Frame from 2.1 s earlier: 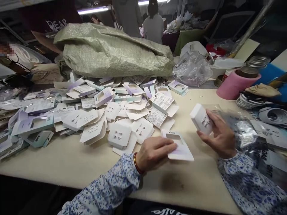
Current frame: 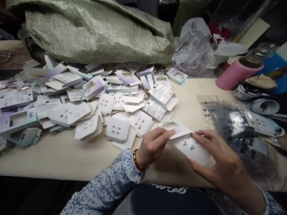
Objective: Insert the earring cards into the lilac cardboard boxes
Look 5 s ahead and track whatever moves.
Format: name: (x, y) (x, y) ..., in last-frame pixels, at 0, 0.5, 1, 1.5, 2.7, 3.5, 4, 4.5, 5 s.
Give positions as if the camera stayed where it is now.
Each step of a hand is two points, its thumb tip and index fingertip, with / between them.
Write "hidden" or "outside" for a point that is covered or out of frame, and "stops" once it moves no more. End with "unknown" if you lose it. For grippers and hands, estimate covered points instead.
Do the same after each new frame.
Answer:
white earring card with studs: (192, 148) (193, 148) (182, 140) hidden hidden hidden hidden hidden hidden
lilac cardboard window box: (175, 130) (178, 134) (181, 136) (172, 130) (172, 127) (169, 130) stops
left hand: (167, 137)/(177, 132) (175, 148)/(185, 141) (172, 138)/(179, 135) (167, 127)/(168, 127) (167, 131)/(169, 126) (167, 131)/(165, 124) (168, 125)/(169, 122) (168, 127)/(170, 126) (168, 128)/(168, 128)
right hand: (189, 153)/(190, 134) (182, 149)/(192, 135) (184, 138)/(192, 126) (179, 126)/(174, 125) (181, 130)/(180, 126) (174, 125)/(166, 123) (179, 126)/(170, 120) (181, 129)/(173, 124) (180, 129)/(174, 126)

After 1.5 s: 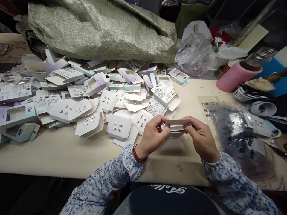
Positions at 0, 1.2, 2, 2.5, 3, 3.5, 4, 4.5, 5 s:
left hand: (170, 125)/(171, 126) (170, 129)/(172, 124) (170, 129)/(169, 122) (171, 123)/(173, 120) (171, 125)/(174, 124) (171, 126)/(171, 126) (170, 131)/(173, 126) stops
right hand: (182, 124)/(177, 124) (184, 129)/(183, 125) (177, 123)/(169, 121) (182, 124)/(173, 119) (184, 128)/(177, 122) (183, 128)/(178, 124) (182, 128)/(176, 124) (181, 129)/(175, 126) (190, 120)/(191, 106)

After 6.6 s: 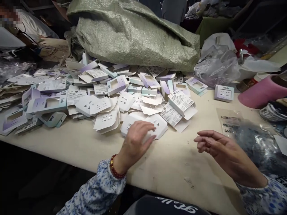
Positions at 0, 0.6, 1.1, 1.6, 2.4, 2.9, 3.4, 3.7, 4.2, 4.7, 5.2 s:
white earring card with studs: (130, 124) (136, 128) (182, 132) (191, 136) (190, 137) (186, 131) (189, 134) (185, 132) (198, 130) (203, 96) (211, 107)
lilac cardboard window box: (182, 103) (182, 103) (182, 103) (182, 103) (182, 103) (182, 103) (182, 103) (182, 103) (182, 103) (185, 101) (194, 100)
left hand: (158, 136)/(160, 129) (137, 133)/(131, 112) (171, 127)/(173, 115) (181, 135)/(188, 131) (181, 130)/(179, 132) (181, 131)/(177, 128) (189, 149)/(182, 119) (185, 141)/(185, 122) (193, 140)/(197, 120) (186, 117)/(178, 104) (196, 113)/(199, 102)
right hand: (205, 136)/(198, 131) (184, 138)/(181, 140) (188, 138)/(194, 122) (197, 135)/(202, 124) (201, 132)/(202, 125) (194, 133)/(191, 131) (197, 132)/(195, 133) (192, 136)/(193, 127) (192, 140)/(201, 122) (203, 99)/(199, 91) (214, 108)/(207, 107)

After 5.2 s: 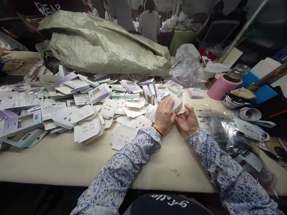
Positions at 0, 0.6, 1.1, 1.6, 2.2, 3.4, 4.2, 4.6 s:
white earring card with studs: (183, 103) (184, 126) (197, 144) (185, 135) hidden hidden hidden hidden
lilac cardboard window box: (170, 99) (172, 106) (185, 127) (185, 133) (169, 129) (168, 132) (195, 92) (188, 89)
left hand: (174, 110)/(174, 100) (164, 106)/(165, 105) (183, 139)/(187, 132) (174, 133)/(181, 136) (164, 128)/(160, 125) (164, 128)/(167, 127) (150, 133)/(152, 127) (152, 132)/(152, 121)
right hand: (185, 103)/(181, 103) (185, 137)/(185, 118) (188, 145)/(194, 132) (190, 133)/(194, 128) (178, 129)/(179, 126) (175, 129)/(167, 124) (199, 104)/(201, 91) (174, 129)/(172, 124)

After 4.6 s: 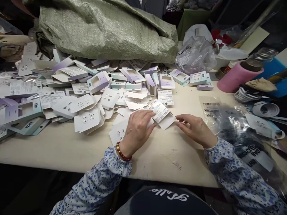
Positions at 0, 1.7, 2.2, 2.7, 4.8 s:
white earring card with studs: hidden (167, 126) (168, 118) (165, 121) hidden
lilac cardboard window box: (161, 113) (161, 113) (161, 113) (161, 113) (171, 111)
white earring card with hoops: hidden (140, 105) (129, 104) stops
left hand: (154, 125)/(154, 113) (133, 103)/(133, 107) (159, 119)/(157, 113) (161, 120)/(160, 120) (173, 100)/(175, 103)
right hand: (178, 122)/(176, 118) (176, 123)/(175, 123) (177, 118)/(177, 117) (173, 119)/(173, 129) unknown

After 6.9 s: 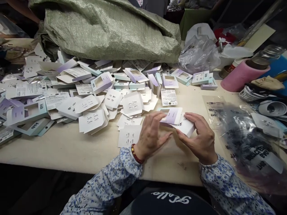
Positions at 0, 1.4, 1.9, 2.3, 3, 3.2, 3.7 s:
white earring card with studs: (185, 126) (171, 119) hidden hidden hidden hidden hidden
right hand: (177, 129)/(184, 116) (176, 118)/(176, 119) (182, 119)/(180, 116) (182, 120)/(183, 117) (178, 118)/(178, 114) (178, 118)/(179, 115) (176, 102)/(171, 114)

